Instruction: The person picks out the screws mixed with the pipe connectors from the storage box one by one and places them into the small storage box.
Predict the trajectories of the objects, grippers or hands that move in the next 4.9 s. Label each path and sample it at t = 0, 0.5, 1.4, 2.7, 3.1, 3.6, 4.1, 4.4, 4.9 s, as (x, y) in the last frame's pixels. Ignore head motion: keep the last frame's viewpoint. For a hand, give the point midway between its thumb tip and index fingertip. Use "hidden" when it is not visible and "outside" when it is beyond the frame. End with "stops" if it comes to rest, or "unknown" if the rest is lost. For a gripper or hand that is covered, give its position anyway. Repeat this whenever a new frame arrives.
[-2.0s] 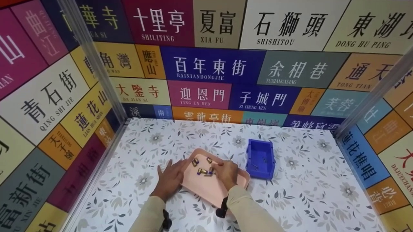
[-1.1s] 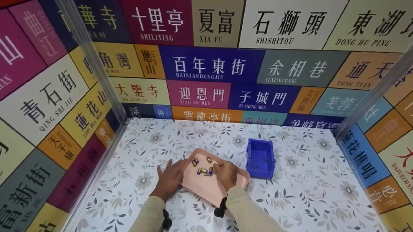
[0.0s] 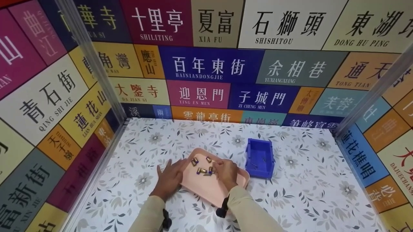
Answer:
small dark screw: hidden (216, 157) (227, 150) (258, 147) (261, 146) (262, 146) hidden hidden hidden
right hand: (218, 160) (219, 155) (231, 147) (263, 144) (266, 143) (267, 143) (266, 144) (259, 143) (234, 151)

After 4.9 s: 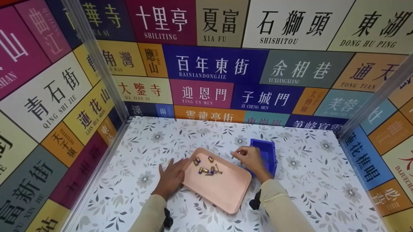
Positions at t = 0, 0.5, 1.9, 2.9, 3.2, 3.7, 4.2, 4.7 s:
small dark screw: (217, 166) (217, 166) hidden hidden hidden hidden (217, 157) (227, 155)
right hand: (236, 151) (222, 160) (219, 162) (219, 164) (219, 164) (219, 163) (220, 158) (231, 153)

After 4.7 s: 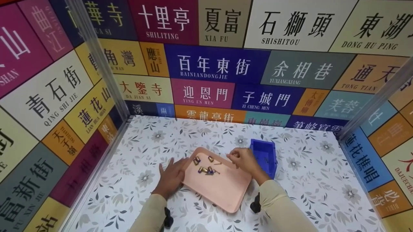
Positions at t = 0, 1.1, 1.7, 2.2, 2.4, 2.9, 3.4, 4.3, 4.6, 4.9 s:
small dark screw: (227, 155) (259, 153) (265, 156) (266, 156) (266, 156) hidden hidden hidden hidden hidden
right hand: (231, 153) (264, 150) (271, 154) (271, 154) (271, 154) (272, 154) (267, 153) (228, 158) (220, 160) (214, 163)

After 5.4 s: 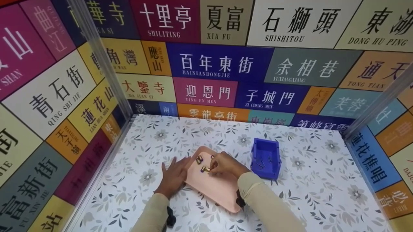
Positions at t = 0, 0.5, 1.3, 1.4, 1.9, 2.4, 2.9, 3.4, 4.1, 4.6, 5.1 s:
small dark screw: hidden hidden hidden hidden hidden hidden (209, 163) (210, 161) (220, 157) (229, 158) (243, 154)
right hand: (214, 169) (212, 167) (213, 167) (213, 166) (212, 166) (213, 166) (213, 164) (215, 161) (224, 157) (233, 156) (246, 153)

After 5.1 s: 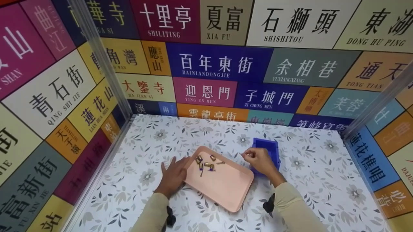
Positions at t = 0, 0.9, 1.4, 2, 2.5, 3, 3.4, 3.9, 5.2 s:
small dark screw: (242, 154) (264, 150) (268, 149) (268, 149) (268, 148) hidden hidden hidden hidden
right hand: (246, 152) (269, 149) (273, 148) (273, 147) (273, 147) (272, 147) (264, 149) (245, 150) (209, 162)

